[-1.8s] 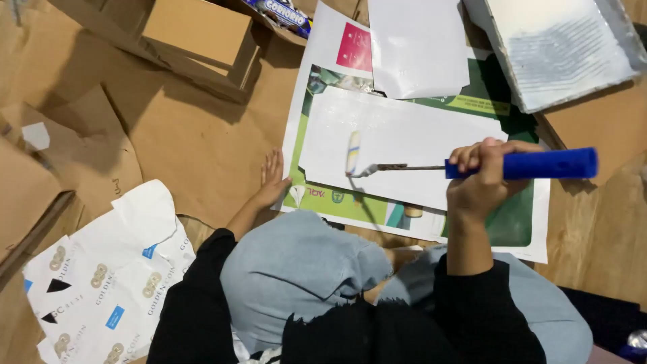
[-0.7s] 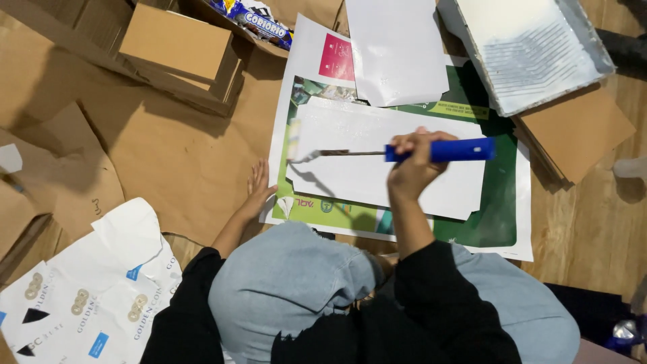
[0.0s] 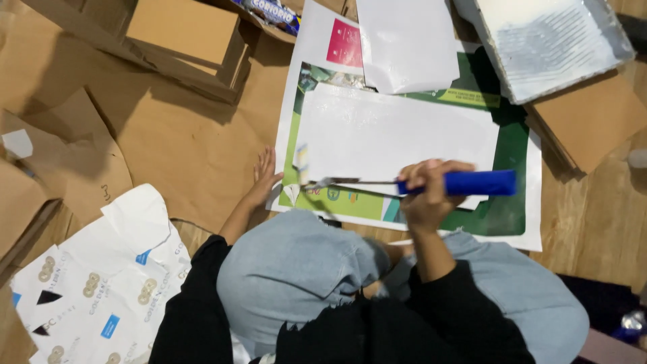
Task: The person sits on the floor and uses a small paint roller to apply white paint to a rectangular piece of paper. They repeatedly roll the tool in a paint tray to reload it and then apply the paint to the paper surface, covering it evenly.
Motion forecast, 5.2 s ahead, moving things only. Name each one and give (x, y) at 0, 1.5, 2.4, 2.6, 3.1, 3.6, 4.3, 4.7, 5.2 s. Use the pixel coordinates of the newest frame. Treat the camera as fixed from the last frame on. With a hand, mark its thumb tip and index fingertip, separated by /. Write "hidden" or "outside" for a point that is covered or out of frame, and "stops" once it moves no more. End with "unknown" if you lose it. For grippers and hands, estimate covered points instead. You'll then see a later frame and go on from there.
paint roller with blue handle: (406, 184) (484, 185) (482, 187) (572, 188) (551, 185) (482, 176) (538, 184) (484, 180) (578, 190)
left hand: (283, 171)/(272, 148) (292, 176)/(274, 149) (293, 179)/(273, 150) (294, 183)/(273, 150) stops
right hand: (425, 159)/(441, 170) (521, 161)/(533, 175) (511, 160)/(528, 170) (607, 160)/outside (583, 165)/(616, 167) (515, 151)/(531, 159) (579, 158)/(604, 161) (517, 154)/(534, 164) (627, 165)/outside

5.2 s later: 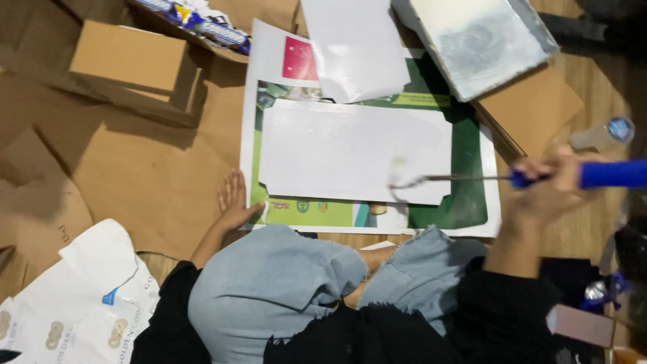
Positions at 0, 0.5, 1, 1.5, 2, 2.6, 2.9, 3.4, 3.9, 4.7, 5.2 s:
paint roller with blue handle: (522, 178) (556, 186) (493, 189) (511, 189) (457, 184) (512, 207) (516, 192) (517, 217) (465, 220) (410, 201) (452, 177)
right hand: (559, 150)/(578, 162) (601, 160)/(619, 173) (500, 208)/(511, 210) (543, 205)/(557, 214) (461, 200)/(468, 206) (550, 214)/(563, 222) (550, 206)/(559, 207) (565, 220)/(585, 224) (481, 247)/(489, 256) (392, 208)/(405, 213) (486, 142)/(480, 161)

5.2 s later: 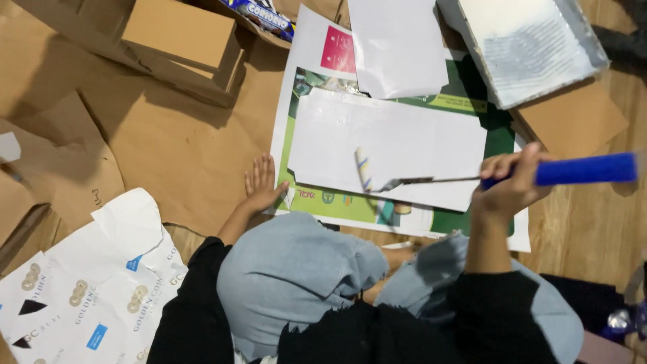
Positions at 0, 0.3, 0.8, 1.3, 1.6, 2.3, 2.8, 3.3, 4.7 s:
paint roller with blue handle: (491, 177) (465, 187) (465, 185) (468, 205) (565, 222) (480, 214) (549, 236) (618, 246) (557, 174)
right hand: (534, 143)/(524, 163) (494, 176)/(496, 174) (513, 161)/(494, 190) (509, 197)/(509, 206) (609, 210)/(627, 217) (510, 202)/(504, 212) (578, 227)/(603, 233) outside (569, 175)/(582, 177)

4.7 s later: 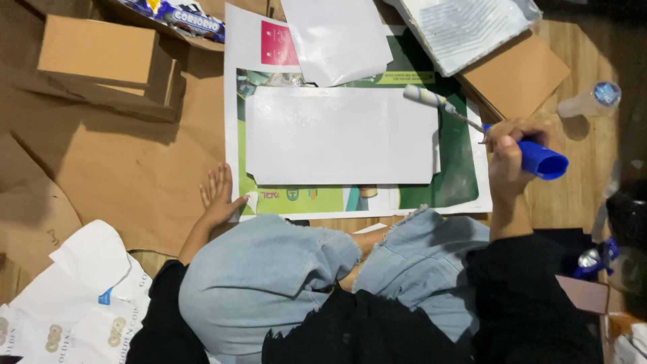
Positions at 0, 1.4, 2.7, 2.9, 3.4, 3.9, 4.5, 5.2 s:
paint roller with blue handle: (493, 136) hidden (353, 113) (380, 104) (373, 117) (360, 158) (379, 175) (375, 178)

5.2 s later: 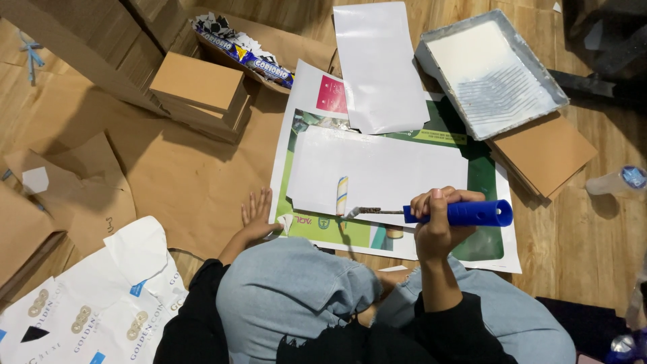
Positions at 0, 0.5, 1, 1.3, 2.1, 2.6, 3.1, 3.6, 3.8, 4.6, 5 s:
paint roller with blue handle: (414, 213) (415, 213) (413, 212) (416, 210) (419, 211) (417, 213) (424, 212) (396, 201) (401, 193) (363, 170) (370, 154)
right hand: (440, 186)/(451, 200) (440, 185)/(452, 198) (436, 186)/(448, 199) (442, 181)/(452, 194) (446, 183)/(456, 197) (444, 185)/(455, 199) (451, 186)/(458, 198) (417, 174)/(426, 184) (420, 166)/(430, 175) (382, 146)/(390, 156) (391, 129)/(396, 140)

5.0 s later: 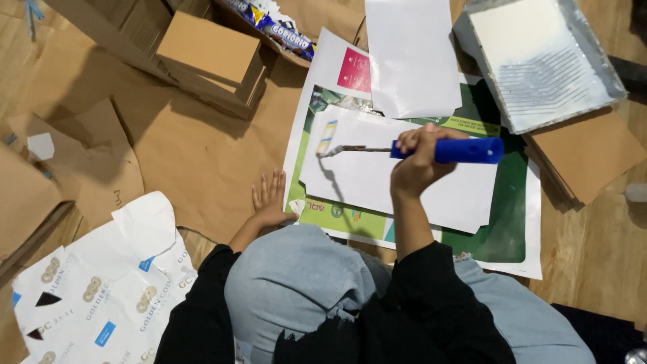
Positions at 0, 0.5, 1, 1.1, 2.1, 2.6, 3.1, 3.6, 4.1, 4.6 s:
paint roller with blue handle: (401, 150) (411, 126) (533, 176) (540, 182) (493, 170) (486, 170) (489, 178) (495, 181) (528, 167) (421, 141)
left hand: (301, 217)/(283, 173) (299, 217)/(283, 173) (298, 218)/(282, 173) (299, 218)/(282, 173) (301, 217)/(284, 172) (299, 217)/(283, 174) (282, 214)/(284, 176) (292, 186)/(286, 175) (302, 205)/(291, 170) (302, 209)/(297, 174)
right hand: (428, 123)/(434, 136) (448, 102)/(449, 117) (597, 150)/(589, 168) (602, 156)/(594, 174) (531, 142)/(528, 157) (520, 140)/(518, 156) (520, 144)/(518, 161) (525, 151)/(527, 167) (571, 149)/(593, 161) (458, 115)/(461, 132)

